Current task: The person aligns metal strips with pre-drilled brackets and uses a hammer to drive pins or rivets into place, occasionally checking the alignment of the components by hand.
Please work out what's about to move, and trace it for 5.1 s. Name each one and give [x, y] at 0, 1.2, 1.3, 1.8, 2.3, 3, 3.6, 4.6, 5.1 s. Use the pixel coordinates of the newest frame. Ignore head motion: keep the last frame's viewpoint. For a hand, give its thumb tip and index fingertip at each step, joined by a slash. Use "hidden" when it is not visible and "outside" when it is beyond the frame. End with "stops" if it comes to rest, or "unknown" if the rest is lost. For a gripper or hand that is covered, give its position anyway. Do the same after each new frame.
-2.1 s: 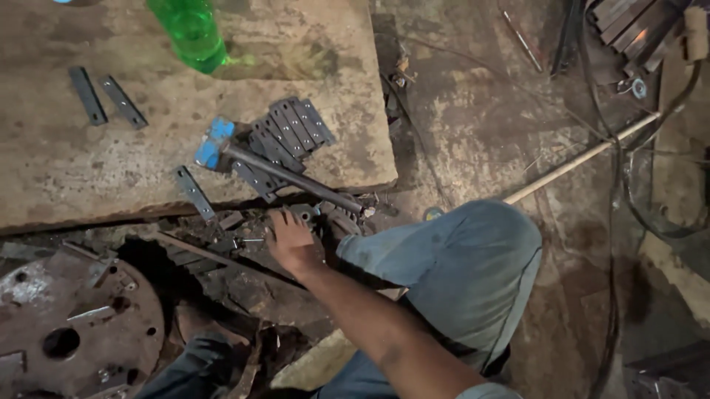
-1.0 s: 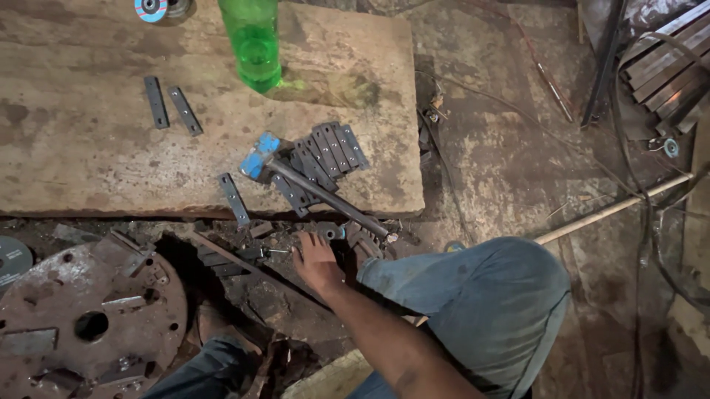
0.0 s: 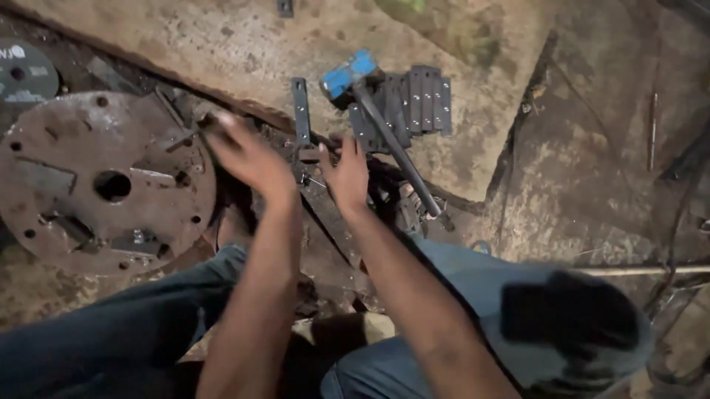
short grey metal plate with holes: [301, 111] [351, 117] [361, 122] [372, 139] [374, 140] [380, 139] [399, 125] [379, 145] [372, 144]
long rusty metal bar: [311, 213] [297, 104] [326, 116] [360, 145] [366, 159] [369, 159] [347, 155] [358, 154] [355, 150]
left hand: [243, 130]/[228, 125] [296, 92]/[297, 75] [316, 78]/[321, 56] [334, 83]/[346, 58] [340, 87]/[348, 56] [346, 92]/[354, 58] [321, 79]/[339, 54] [340, 89]/[351, 69] [332, 85]/[346, 74]
right hand: [322, 147]/[334, 135] [358, 112]/[357, 105] [367, 113]/[365, 105] [376, 133]/[377, 123] [377, 134]/[376, 123] [383, 134]/[379, 124] [414, 128]/[402, 80] [388, 130]/[386, 88] [382, 126]/[378, 101]

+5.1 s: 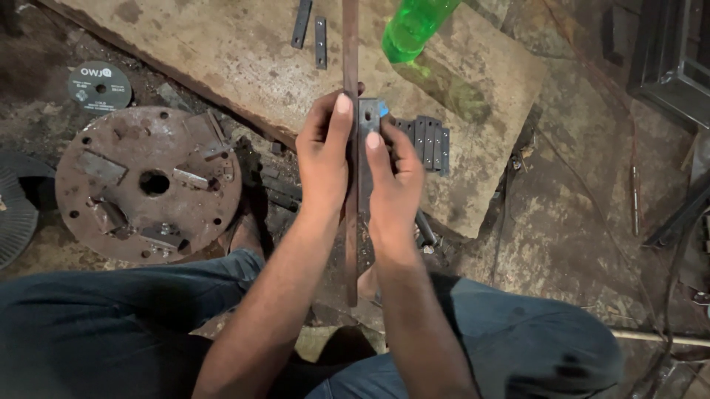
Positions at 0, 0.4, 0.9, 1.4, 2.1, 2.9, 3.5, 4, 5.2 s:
short grey metal plate with holes: [368, 153] [390, 153] [367, 157] [369, 155] [368, 156] [368, 156] [368, 157] [365, 158] [342, 158]
long rusty metal bar: [352, 139] [346, 137] [348, 140] [351, 140] [349, 142] [349, 146] [349, 146] [346, 147] [309, 226]
left hand: [342, 105]/[353, 102] [334, 103]/[343, 96] [337, 101]/[350, 96] [340, 103]/[351, 99] [338, 103]/[350, 101] [338, 104]/[352, 103] [337, 107]/[350, 106] [335, 104]/[349, 105] [311, 219]/[303, 225]
right hand: [376, 139]/[375, 125] [410, 133]/[389, 134] [375, 140]/[372, 117] [376, 141]/[375, 119] [378, 145]/[373, 121] [381, 145]/[370, 120] [379, 145]/[369, 122] [378, 146]/[365, 127] [345, 167]/[349, 154]

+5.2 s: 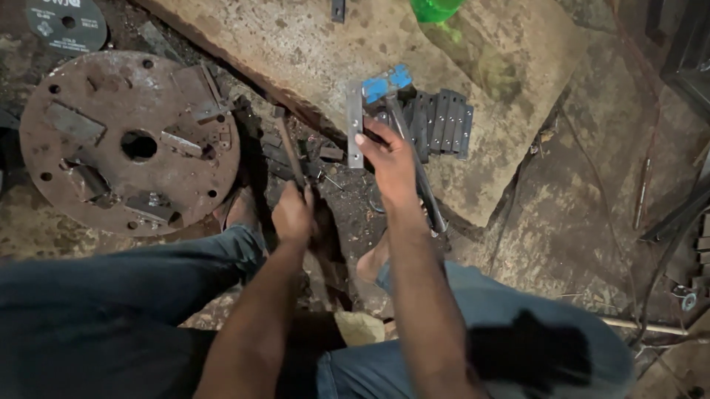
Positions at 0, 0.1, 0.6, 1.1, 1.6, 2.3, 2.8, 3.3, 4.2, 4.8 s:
hammer with blue head: [408, 144] [408, 144] [408, 144] [409, 146] [382, 136] [396, 130] [387, 123] [374, 127] [392, 142] [414, 155]
short grey metal plate with holes: [355, 126] [356, 124] [326, 106] [318, 90] [319, 94] [319, 96] [323, 96] [321, 94] [322, 90] [319, 103]
left hand: [308, 187]/[297, 192] [306, 176]/[290, 173] [323, 113]/[315, 104] [308, 99]/[302, 93] [304, 105]/[305, 93] [305, 107]/[305, 99] [308, 109]/[309, 99] [307, 106]/[307, 95] [308, 104]/[305, 93] [312, 127]/[306, 126]
right hand: [358, 139]/[362, 121] [360, 135]/[363, 119] [375, 119]/[392, 94] [396, 150]/[416, 143] [363, 142]/[369, 157] [356, 130]/[370, 142] [354, 121]/[371, 132] [347, 127]/[361, 138] [373, 147]/[391, 155] [408, 155]/[425, 147]

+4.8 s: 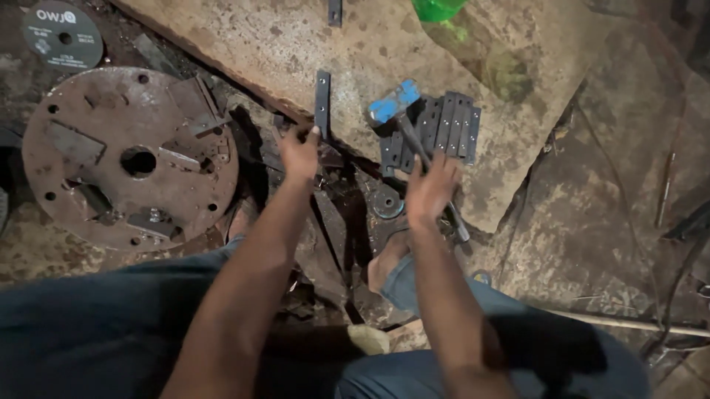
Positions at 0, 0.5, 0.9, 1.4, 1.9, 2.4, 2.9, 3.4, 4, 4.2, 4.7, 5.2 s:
hammer with blue head: [419, 155] [429, 166] stops
short grey metal plate with holes: [322, 105] [353, 157] [354, 152] [375, 147] [411, 155] [409, 157] [419, 158] [429, 162] [433, 159] [428, 160] [416, 165] [420, 165]
long rusty metal bar: [315, 211] [315, 211] [305, 204] [325, 160] [402, 175] [405, 172] [422, 180] [431, 184] [415, 188] [415, 183] [416, 189] [421, 192]
left hand: [316, 130]/[309, 128] [343, 182]/[348, 180] [310, 196]/[289, 196] [329, 160]/[321, 150] [390, 110]/[404, 92] [388, 104]/[409, 100] [400, 111]/[415, 104] [407, 113]/[410, 130] [390, 101]/[410, 67] [393, 99]/[414, 82] [394, 106]/[416, 91] [397, 105]/[422, 102]
right hand: [413, 158]/[429, 150] [362, 156]/[352, 152] [357, 152]/[358, 142] [383, 140]/[382, 133] [421, 143]/[416, 139] [417, 146]/[412, 142] [429, 146]/[424, 140] [441, 149]/[433, 140] [452, 161]/[455, 94] [439, 154]/[454, 98] [431, 156]/[446, 104] [432, 156]/[439, 110]

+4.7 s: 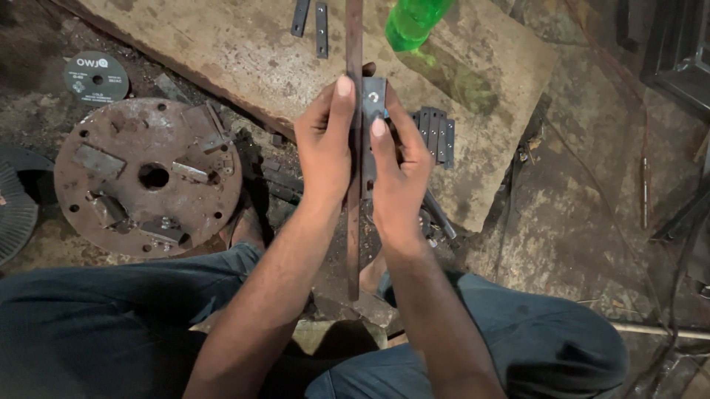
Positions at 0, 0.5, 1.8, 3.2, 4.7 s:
left hand: [344, 88]/[365, 84] [346, 87]/[370, 90] [347, 91]/[369, 92] [347, 91]/[359, 102] [341, 99]/[349, 100]
right hand: [378, 125]/[389, 91] [379, 126]/[385, 96] [380, 126]/[380, 108] [371, 131]/[371, 107] [365, 137]/[369, 112]

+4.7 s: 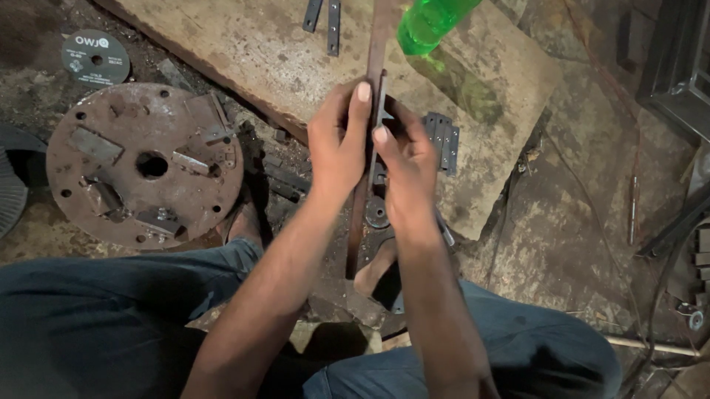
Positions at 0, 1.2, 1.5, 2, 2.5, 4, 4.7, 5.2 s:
hammer with blue head: [422, 188] [422, 188] [416, 178] [412, 172] [377, 177] [391, 183] [371, 168] [403, 173]
short grey metal plate with holes: [377, 133] [338, 147] [335, 139] [341, 141] [336, 143] [339, 134] [337, 146] [338, 147]
long rusty metal bar: [369, 124] [306, 217] stops
left hand: [360, 93]/[365, 94] [326, 162]/[331, 170] [324, 149]/[316, 156] [324, 149]/[326, 157] [322, 151]/[326, 160] [327, 155]/[341, 169] [328, 161]/[334, 172] [325, 166]/[335, 178]
right hand: [380, 133]/[383, 107] [342, 155]/[353, 141] [392, 164]/[417, 156] [390, 160]/[403, 164] [352, 168]/[363, 183] [374, 168]/[373, 190] [352, 160]/[360, 172] [383, 162]/[402, 170]

